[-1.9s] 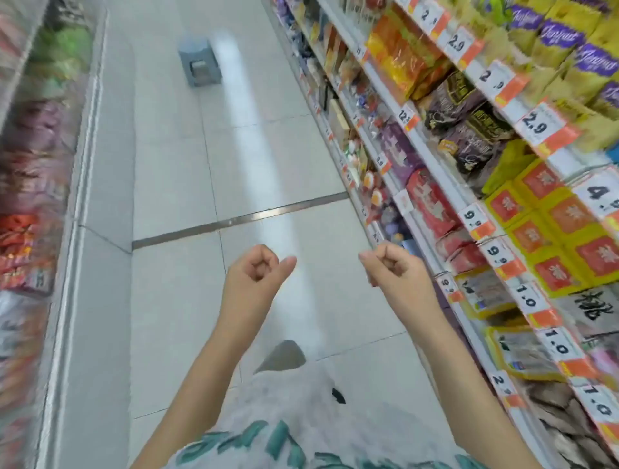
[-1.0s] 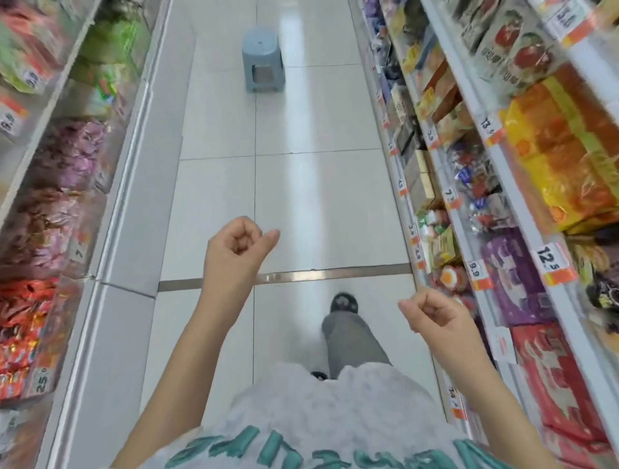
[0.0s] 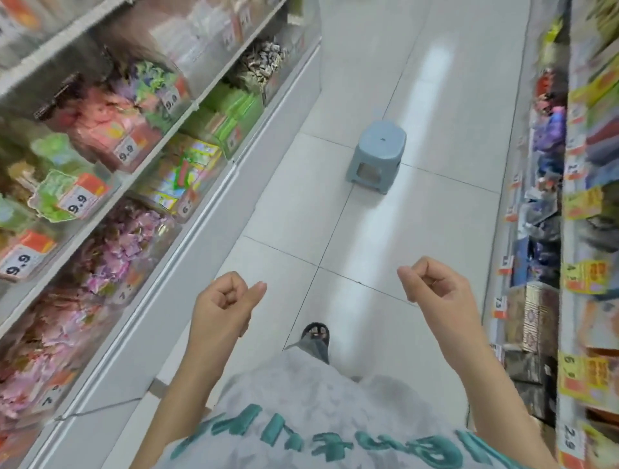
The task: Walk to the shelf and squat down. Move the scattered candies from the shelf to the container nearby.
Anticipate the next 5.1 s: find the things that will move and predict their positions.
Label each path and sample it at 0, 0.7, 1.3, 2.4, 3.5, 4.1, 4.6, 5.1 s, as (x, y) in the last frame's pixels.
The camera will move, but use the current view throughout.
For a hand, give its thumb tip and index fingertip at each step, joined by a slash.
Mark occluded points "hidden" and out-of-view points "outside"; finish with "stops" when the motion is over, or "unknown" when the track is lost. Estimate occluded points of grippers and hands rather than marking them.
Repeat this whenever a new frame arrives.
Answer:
handful of purple wrapped candies: hidden hidden hidden hidden (262, 55) (271, 28) (289, 24) (288, 40)
left hand: (265, 282)/(234, 308) outside/(371, 9) outside (289, 13)/(286, 10) (268, 53)/(261, 51) (277, 30)/(273, 30) (287, 23)/(285, 21) (284, 29)/(284, 22)
right hand: (402, 269)/(419, 296) (456, 45)/(473, 55) outside outside (269, 53)/(260, 49) (277, 28)/(271, 25) (288, 21)/(286, 20) (293, 31)/(288, 27)

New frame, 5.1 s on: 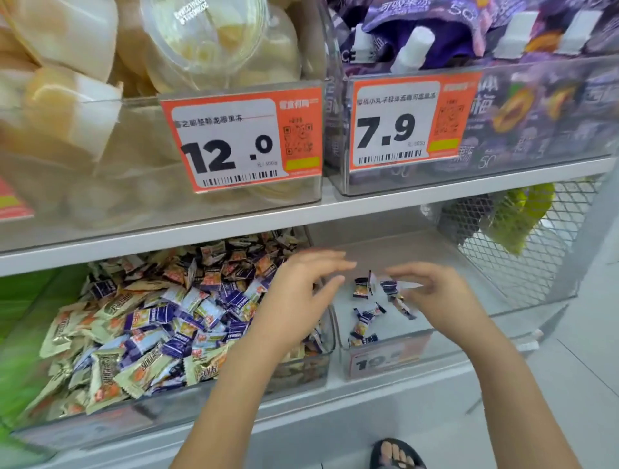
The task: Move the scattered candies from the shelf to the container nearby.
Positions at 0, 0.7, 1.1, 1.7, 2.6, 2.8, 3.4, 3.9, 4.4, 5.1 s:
handful of purple wrapped candies: hidden hidden (221, 298) (218, 299) (371, 268) (346, 303) hidden hidden hidden hidden
purple wrapped candy: hidden hidden hidden (183, 330) (254, 301) (277, 297) hidden hidden hidden hidden
handful of purple wrapped candies: hidden hidden hidden hidden hidden hidden hidden (196, 315) (202, 312) (270, 253)
left hand: (340, 276)/(356, 259) (199, 316)/(202, 285) (175, 326)/(186, 291) (193, 346)/(190, 301) (273, 308)/(264, 282) (289, 305)/(282, 281) (181, 338)/(183, 321) (170, 356)/(155, 294) (190, 335)/(167, 285) (229, 316)/(213, 271)
right hand: (404, 291)/(383, 274) (227, 310)/(231, 283) (197, 334)/(207, 263) (195, 318)/(190, 286) (351, 265)/(346, 252) (325, 266)/(315, 252) (260, 286)/(249, 277) (180, 356)/(189, 282) (179, 327)/(180, 315) (259, 252)/(255, 246)

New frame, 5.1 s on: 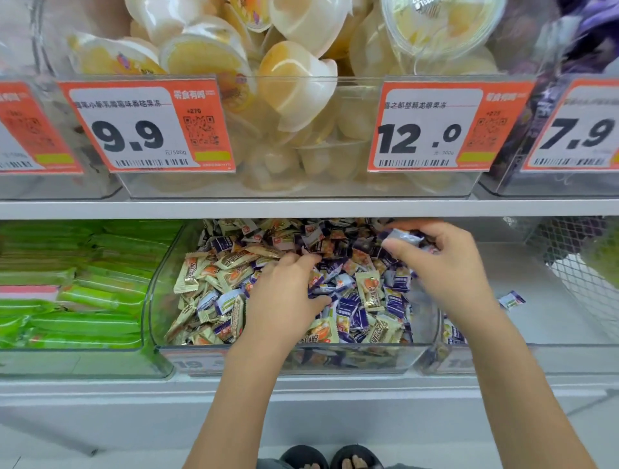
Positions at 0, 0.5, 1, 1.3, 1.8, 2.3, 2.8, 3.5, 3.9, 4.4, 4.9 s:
handful of purple wrapped candies: (402, 239) (451, 303) hidden hidden hidden hidden hidden hidden hidden hidden hidden
handful of purple wrapped candies: hidden hidden (311, 281) (293, 288) (308, 281) (437, 246) (463, 303) hidden hidden hidden hidden
handful of purple wrapped candies: hidden hidden hidden hidden hidden hidden hidden (295, 280) (293, 279) (315, 257) (377, 243)
left hand: (330, 290)/(319, 245) (332, 285)/(321, 256) (298, 291)/(298, 272) (278, 311)/(281, 277) (280, 309)/(278, 283) (336, 304)/(343, 295) (329, 292)/(337, 285) (276, 294)/(281, 282) (276, 289)/(278, 278) (282, 284)/(287, 275) (340, 350)/(341, 312)
right hand: (383, 236)/(386, 230) (439, 246)/(431, 239) (287, 310)/(304, 235) (272, 314)/(276, 262) (294, 294)/(288, 286) (417, 234)/(426, 216) (466, 239)/(443, 249) (281, 303)/(293, 239) (280, 293)/(285, 252) (301, 267)/(310, 239) (353, 240)/(364, 212)

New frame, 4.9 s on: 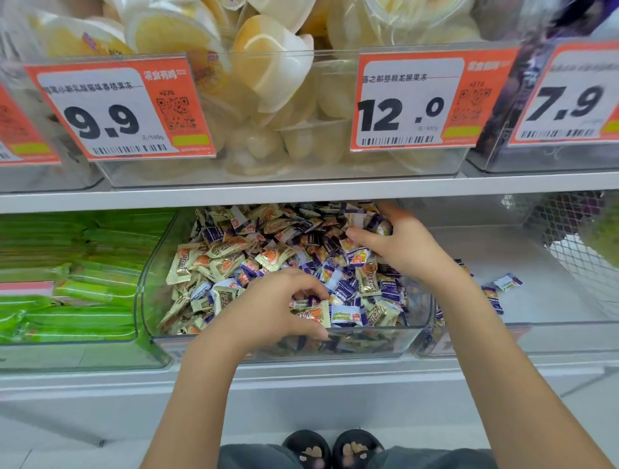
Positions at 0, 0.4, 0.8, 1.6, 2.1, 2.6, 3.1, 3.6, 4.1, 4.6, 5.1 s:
handful of purple wrapped candies: (368, 227) (395, 228) (448, 271) (457, 284) hidden hidden hidden hidden hidden hidden hidden
handful of purple wrapped candies: hidden hidden hidden (326, 275) (322, 261) (360, 221) (458, 272) (456, 284) hidden hidden hidden
handful of purple wrapped candies: hidden hidden hidden hidden hidden hidden hidden (313, 272) (289, 272) (316, 246) (440, 228)
left hand: (332, 334)/(333, 298) (343, 310)/(337, 286) (352, 291)/(343, 281) (284, 282)/(290, 273) (285, 288)/(290, 276) (323, 296)/(324, 281) (344, 307)/(348, 291) (298, 300)/(301, 279) (281, 286)/(276, 256) (281, 284)/(276, 247) (324, 270)/(328, 242)
right hand: (344, 225)/(355, 197) (371, 227)/(376, 208) (445, 282)/(442, 254) (306, 299)/(309, 246) (308, 271)/(310, 247) (342, 223)/(347, 198) (460, 231)/(460, 221) (299, 292)/(299, 241) (268, 290)/(281, 239) (299, 245)/(297, 241) (430, 211)/(436, 211)

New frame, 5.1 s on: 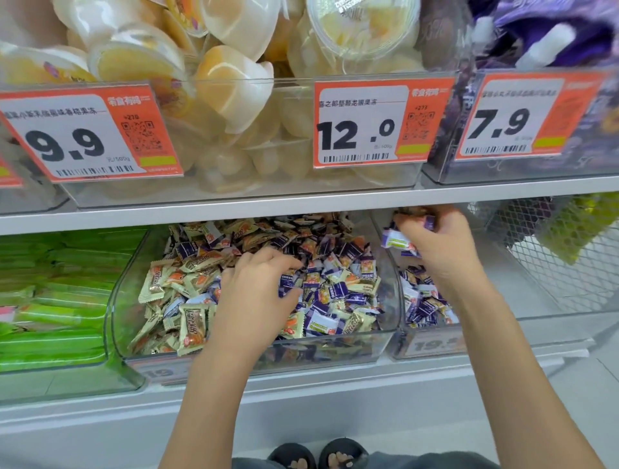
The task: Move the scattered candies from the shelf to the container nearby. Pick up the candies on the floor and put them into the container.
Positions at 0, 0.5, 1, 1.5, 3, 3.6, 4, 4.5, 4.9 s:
handful of purple wrapped candies: (406, 235) (423, 282) (467, 283) (467, 283) hidden hidden hidden hidden hidden
handful of purple wrapped candies: hidden hidden hidden hidden (324, 249) (425, 290) (425, 290) hidden hidden
left hand: (299, 280)/(301, 253) (328, 281)/(333, 266) (325, 293)/(329, 288) (297, 316)/(295, 303) (313, 278)/(299, 249) (302, 306)/(311, 295) (357, 319)/(367, 306) (496, 449)/(505, 437) outside/(403, 452)
right hand: (396, 219)/(401, 219) (390, 319)/(374, 275) (425, 255)/(405, 255) (291, 285)/(300, 217) (322, 228)/(317, 227) (435, 248)/(420, 249) (458, 272)/(447, 270) (485, 448)/(474, 424) outside/(403, 449)

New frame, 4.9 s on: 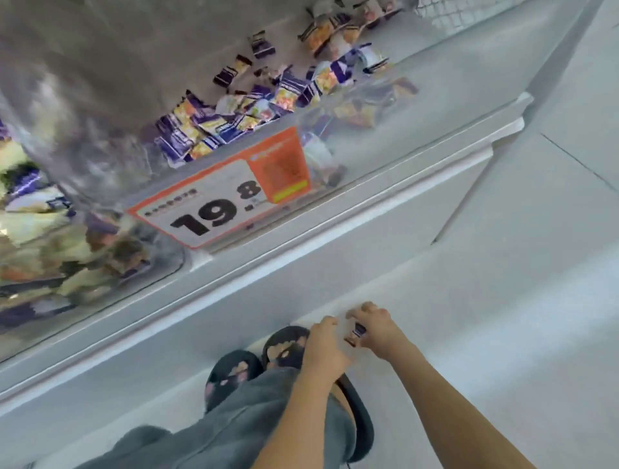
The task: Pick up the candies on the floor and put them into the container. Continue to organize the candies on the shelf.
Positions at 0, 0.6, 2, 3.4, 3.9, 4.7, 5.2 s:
purple wrapped candy: (356, 334) (382, 277) hidden hidden hidden hidden hidden
left hand: (346, 349)/(339, 321) (383, 284)/(373, 262) outside outside outside outside outside
right hand: (352, 334)/(348, 313) (388, 288)/(384, 275) outside outside outside outside outside

